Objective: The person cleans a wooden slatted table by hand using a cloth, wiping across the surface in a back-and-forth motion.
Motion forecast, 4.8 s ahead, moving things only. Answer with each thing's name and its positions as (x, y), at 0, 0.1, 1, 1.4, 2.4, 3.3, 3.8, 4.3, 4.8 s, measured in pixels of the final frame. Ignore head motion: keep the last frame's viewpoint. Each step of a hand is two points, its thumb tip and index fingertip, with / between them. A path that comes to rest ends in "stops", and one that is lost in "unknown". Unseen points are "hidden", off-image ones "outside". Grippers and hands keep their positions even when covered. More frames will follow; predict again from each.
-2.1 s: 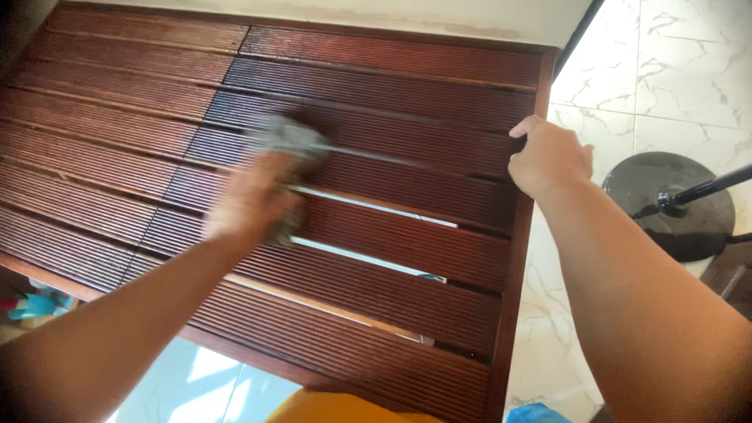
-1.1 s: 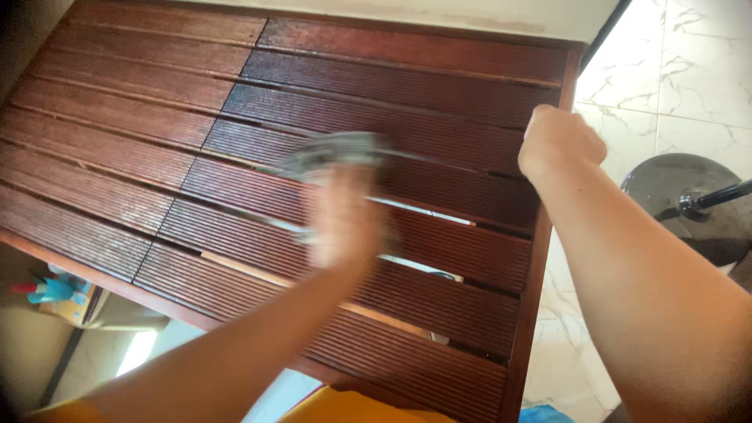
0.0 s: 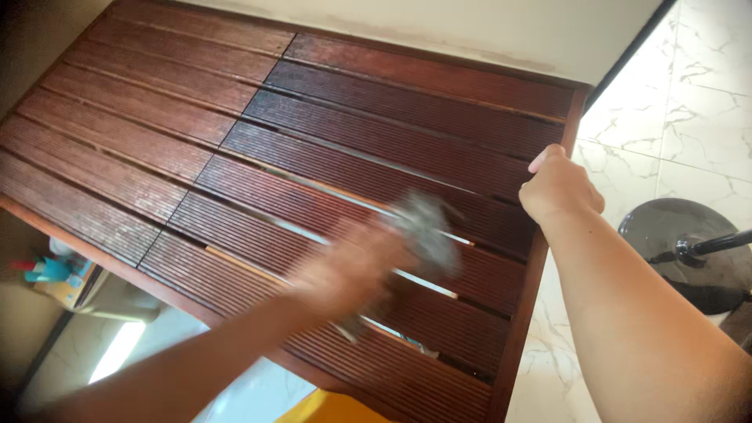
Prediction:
checkered grey cloth: (411, 244) (264, 181) (243, 184) (169, 158) (230, 206) (172, 196) (146, 191) (99, 198) (144, 177)
left hand: (373, 294)/(408, 261) (282, 220)/(279, 187) (247, 194)/(248, 187) (197, 158)/(178, 149) (226, 237)/(237, 211) (198, 211)/(179, 195) (180, 209)/(161, 189) (138, 220)/(115, 201) (159, 209)/(142, 191)
right hand: (536, 193)/(539, 170) (518, 189)/(537, 158) (340, 188)/(368, 157) (343, 190)/(368, 161) (343, 192)/(370, 160) (345, 193)/(373, 161) stops

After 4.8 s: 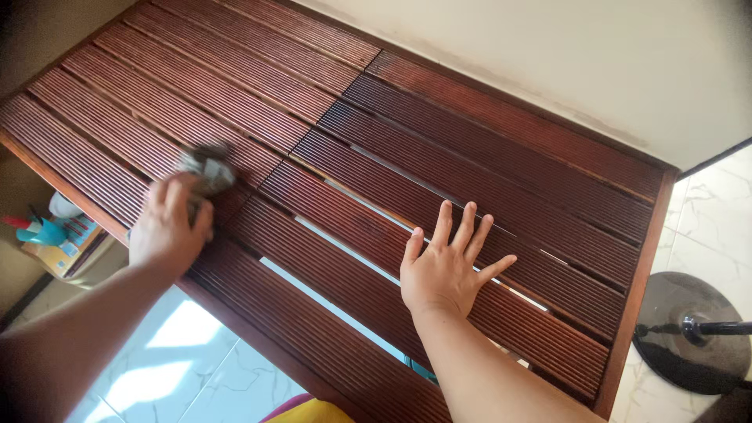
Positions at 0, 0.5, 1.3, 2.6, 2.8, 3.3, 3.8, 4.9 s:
checkered grey cloth: (206, 176) (298, 186) (210, 149) (583, 296) (577, 254) (611, 301) (652, 310) (608, 410)
left hand: (214, 213)/(200, 190) (274, 211)/(289, 198) (251, 183)/(237, 154) (535, 320)/(569, 306) (544, 307)/(556, 290) (623, 352)/(650, 360) (647, 373)/(654, 349) outside
right hand: (422, 232)/(450, 205) (422, 233)/(450, 207) (417, 240)/(445, 206) (651, 388)/(586, 355) (717, 421)/(632, 364) outside/(683, 395) outside/(665, 342) (675, 327)/(613, 330)

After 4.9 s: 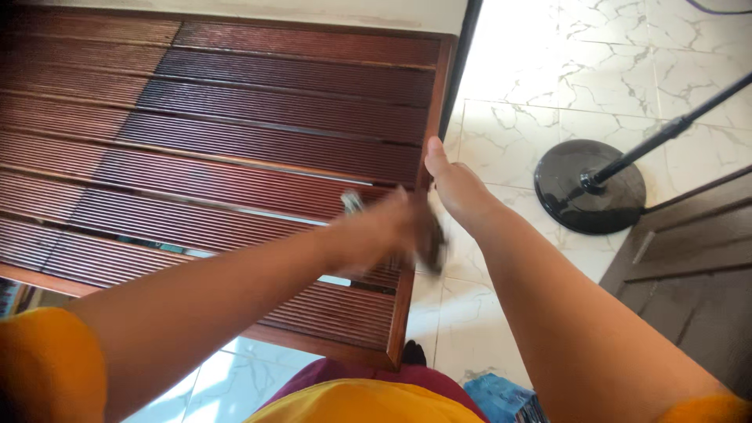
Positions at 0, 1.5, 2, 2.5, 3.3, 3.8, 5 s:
checkered grey cloth: (411, 231) (371, 286) (368, 279) (381, 213) (376, 250) (357, 283) (385, 207)
left hand: (401, 267)/(421, 273) (414, 336)/(416, 329) (410, 342)/(421, 339) (424, 264)/(432, 253) (420, 306)/(413, 292) (402, 350)/(401, 335) (422, 257)/(429, 252)
right hand: (436, 141)/(429, 174) (435, 154)/(425, 195) (435, 155)/(426, 200) (455, 143)/(432, 175) (494, 151)/(461, 179) (475, 145)/(447, 176) (544, 174)/(489, 190)

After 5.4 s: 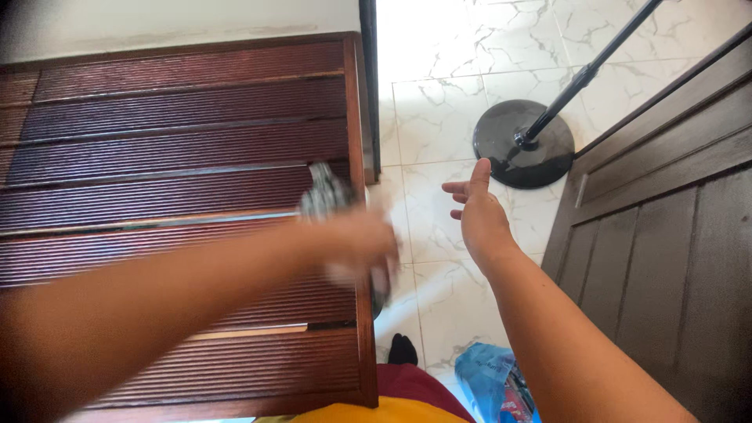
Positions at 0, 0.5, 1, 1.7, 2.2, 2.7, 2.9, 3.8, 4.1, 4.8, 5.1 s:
checkered grey cloth: (335, 211) (341, 207) (326, 159) (323, 164) (316, 189) (71, 235) (199, 228) outside outside outside (209, 250)
left hand: (364, 271)/(387, 265) (377, 270)/(388, 259) (378, 233)/(364, 227) (385, 243)/(382, 224) (340, 221)/(365, 206) (119, 256)/(113, 228) (253, 237)/(227, 213) outside (53, 231)/outside (35, 253)/outside (220, 283)/(223, 250)
right hand: (488, 163)/(443, 189) (485, 174)/(444, 198) (476, 185)/(442, 208) (470, 177)/(439, 200) (440, 152)/(415, 176) (324, 175)/(348, 162) (313, 179)/(347, 159) (284, 186)/(336, 158) (272, 190)/(324, 144) (272, 205)/(318, 153) (271, 207)/(319, 153)

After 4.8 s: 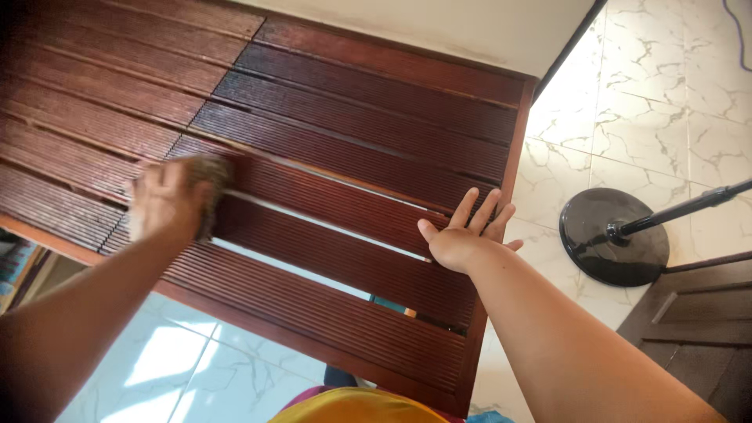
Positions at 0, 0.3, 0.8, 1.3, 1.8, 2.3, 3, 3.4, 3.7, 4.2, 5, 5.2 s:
checkered grey cloth: (190, 190) (351, 239) (152, 174) (396, 288) (269, 206) (205, 225) (160, 224) (386, 305) (150, 207) (372, 279) (128, 250) (194, 283)
left hand: (221, 188)/(201, 166) (350, 271)/(361, 243) (174, 165)/(152, 148) (393, 316)/(424, 280) (293, 209)/(260, 187) (219, 252)/(215, 240) (209, 222)/(183, 195) (376, 339)/(399, 300) (210, 212)/(174, 189) (370, 321)/(399, 286) (147, 246)/(102, 257) (177, 291)/(162, 290)
right hand: (421, 223)/(472, 192) (419, 224)/(473, 193) (421, 223)/(473, 189) (427, 203)/(471, 187) (424, 209)/(469, 192) (423, 205)/(466, 187) (431, 203)/(462, 170) (426, 204)/(451, 171) (415, 192)/(438, 158) (410, 195)/(436, 157) stops

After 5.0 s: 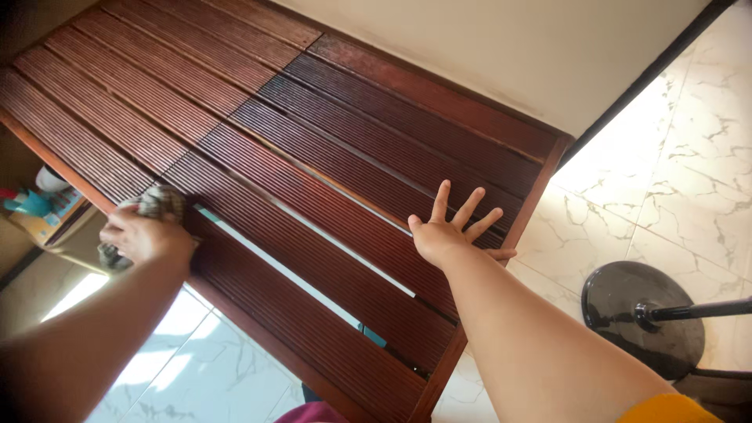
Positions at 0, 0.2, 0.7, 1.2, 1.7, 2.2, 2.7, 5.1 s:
checkered grey cloth: (149, 217) (198, 260) (148, 223) (144, 210) (203, 256) (240, 281) (223, 271) (264, 291)
left hand: (166, 217)/(126, 219) (180, 264)/(169, 260) (164, 234)/(126, 231) (102, 214)/(123, 207) (194, 262)/(176, 257) (236, 280)/(203, 268) (220, 267)/(194, 260) (262, 311)/(263, 286)
right hand: (413, 214)/(447, 184) (414, 214)/(448, 184) (412, 221)/(446, 189) (370, 258)/(404, 215) (371, 258)/(405, 215) (373, 256)/(408, 215) (373, 257)/(408, 215) (372, 253)/(414, 198)

